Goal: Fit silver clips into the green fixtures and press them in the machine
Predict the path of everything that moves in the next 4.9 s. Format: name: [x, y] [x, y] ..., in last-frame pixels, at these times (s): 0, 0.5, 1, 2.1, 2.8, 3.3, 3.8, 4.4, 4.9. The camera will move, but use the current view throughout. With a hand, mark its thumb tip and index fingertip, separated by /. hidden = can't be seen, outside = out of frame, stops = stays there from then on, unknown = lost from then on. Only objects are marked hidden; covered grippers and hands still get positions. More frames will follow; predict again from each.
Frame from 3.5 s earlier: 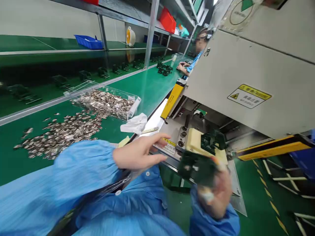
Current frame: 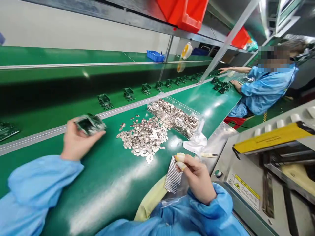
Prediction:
green plastic fixture: [91, 125] [178, 180] [182, 187] [185, 197] [191, 166] [190, 166] [184, 175] [188, 180] [193, 187]
small silver clip: [175, 161] [183, 184] hidden hidden hidden hidden hidden hidden hidden
left hand: [105, 133]/[85, 122] [180, 188]/[172, 167] [181, 191]/[179, 175] [180, 198]/[178, 183] [189, 168]/[182, 156] [188, 168]/[181, 156] [181, 175]/[178, 163] [181, 182]/[183, 170] [183, 188]/[186, 176]
right hand: [178, 162]/[175, 167] [189, 184]/[192, 176] [182, 188]/[188, 180] [188, 194]/[191, 190] [178, 186]/[178, 196] [179, 194]/[178, 192] [197, 194]/[194, 190] [188, 184]/[186, 182] [187, 186]/[190, 173]

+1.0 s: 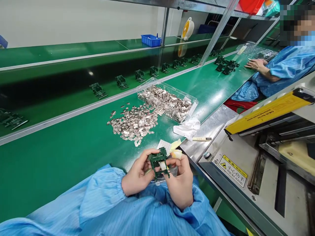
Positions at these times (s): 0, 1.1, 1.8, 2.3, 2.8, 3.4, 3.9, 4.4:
green plastic fixture: [159, 163] [162, 172] [170, 145] [169, 145] [162, 153] [166, 158] [168, 163] [224, 200]
left hand: [160, 168]/[160, 154] [160, 174]/[160, 162] [172, 148]/[168, 138] [170, 148]/[166, 138] [162, 154]/[162, 144] [162, 160]/[165, 150] [163, 165]/[167, 155] [207, 198]/[225, 180]
right hand: [163, 166]/[169, 159] [168, 170]/[172, 168] [163, 165]/[164, 174] [169, 174]/[167, 172] [179, 171]/[178, 168] [168, 162]/[166, 160] [166, 163]/[172, 152] [212, 215]/[221, 175]

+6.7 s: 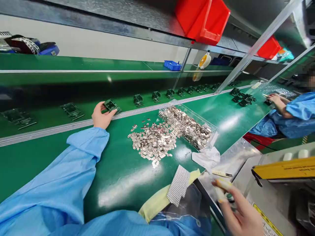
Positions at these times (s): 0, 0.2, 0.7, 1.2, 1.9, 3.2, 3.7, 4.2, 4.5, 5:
green plastic fixture: [110, 106] [121, 103] [128, 103] stops
green plastic fixture: [72, 111] [72, 111] [72, 111] [100, 133] [175, 191] [177, 205] [179, 187] [198, 178] [197, 178] [186, 185]
left hand: [116, 111]/[106, 103] [124, 107]/[115, 98] [78, 122]/[64, 117] unknown
right hand: [220, 196]/[218, 184] [170, 144]/[168, 143] [145, 121]/[148, 122] [170, 155]/[171, 157] [181, 198]/[180, 199] [175, 206]/[184, 208] [198, 208]/[192, 204] [182, 197]/[180, 207] [181, 202]/[181, 210] [199, 210]/[198, 212]

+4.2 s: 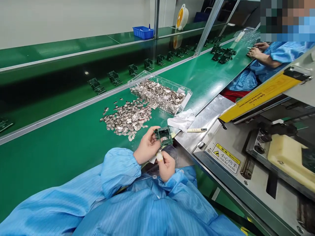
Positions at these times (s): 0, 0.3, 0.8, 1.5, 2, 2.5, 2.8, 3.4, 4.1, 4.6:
green plastic fixture: hidden hidden outside outside outside outside outside [191, 167] [202, 161] [73, 100]
green plastic fixture: [163, 136] [163, 136] [149, 143] [149, 146] [151, 151] outside hidden outside outside hidden
left hand: [167, 141]/[161, 131] [167, 141]/[161, 130] [152, 144]/[149, 135] [149, 149]/[149, 138] [149, 152]/[151, 141] [267, 191]/[289, 172] outside [201, 181]/[207, 161] [204, 174]/[211, 156] [78, 98]/[63, 94]
right hand: [158, 155]/[158, 163] [160, 160]/[161, 165] [169, 160]/[170, 161] [153, 148]/[152, 149] [165, 153]/[168, 137] outside unknown

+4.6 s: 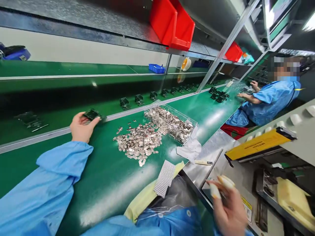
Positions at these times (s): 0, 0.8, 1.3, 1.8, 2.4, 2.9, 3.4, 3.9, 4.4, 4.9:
green plastic fixture: [93, 116] [106, 105] stops
green plastic fixture: [31, 121] [31, 121] [37, 118] [140, 160] [173, 187] [169, 189] [168, 194] [170, 167] [175, 171] [169, 170]
small silver clip: hidden hidden [165, 157] [171, 172] hidden hidden hidden hidden hidden hidden
left hand: [101, 116]/[88, 111] [60, 120]/[47, 114] [56, 124]/[37, 123] [146, 169]/[138, 152] [175, 196]/[172, 176] [169, 189]/[168, 177] [167, 198]/[169, 183] [173, 173]/[169, 161] [174, 175]/[174, 163] [171, 173]/[167, 162]
right hand: [213, 188]/[214, 179] [167, 139]/[167, 139] [168, 160]/[167, 157] [175, 175]/[175, 172] [177, 192]/[182, 186] [173, 191]/[179, 182] [168, 195]/[177, 192] [171, 189]/[168, 193] [167, 189]/[169, 200] [177, 197]/[178, 198]

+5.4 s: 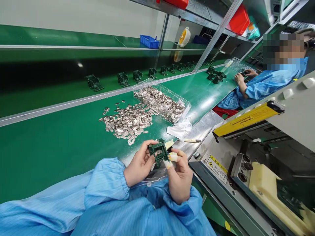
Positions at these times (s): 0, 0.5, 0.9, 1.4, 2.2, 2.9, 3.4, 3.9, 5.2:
green plastic fixture: [297, 199] [297, 199] [297, 199] [297, 199] [196, 180] [200, 177] [205, 177] [74, 93] [83, 83]
green plastic fixture: [159, 152] [161, 156] [163, 159] outside [313, 204] [307, 202] [307, 202] hidden hidden
left hand: [158, 154]/[157, 144] [158, 159]/[158, 148] [163, 162]/[162, 150] [291, 215]/[296, 189] [206, 198]/[205, 175] [207, 198]/[208, 171] [212, 205]/[209, 170] [83, 97]/[64, 87] [21, 107]/outside
right hand: [167, 161]/[166, 159] [160, 156]/[161, 156] [176, 167]/[182, 151] outside outside outside unknown

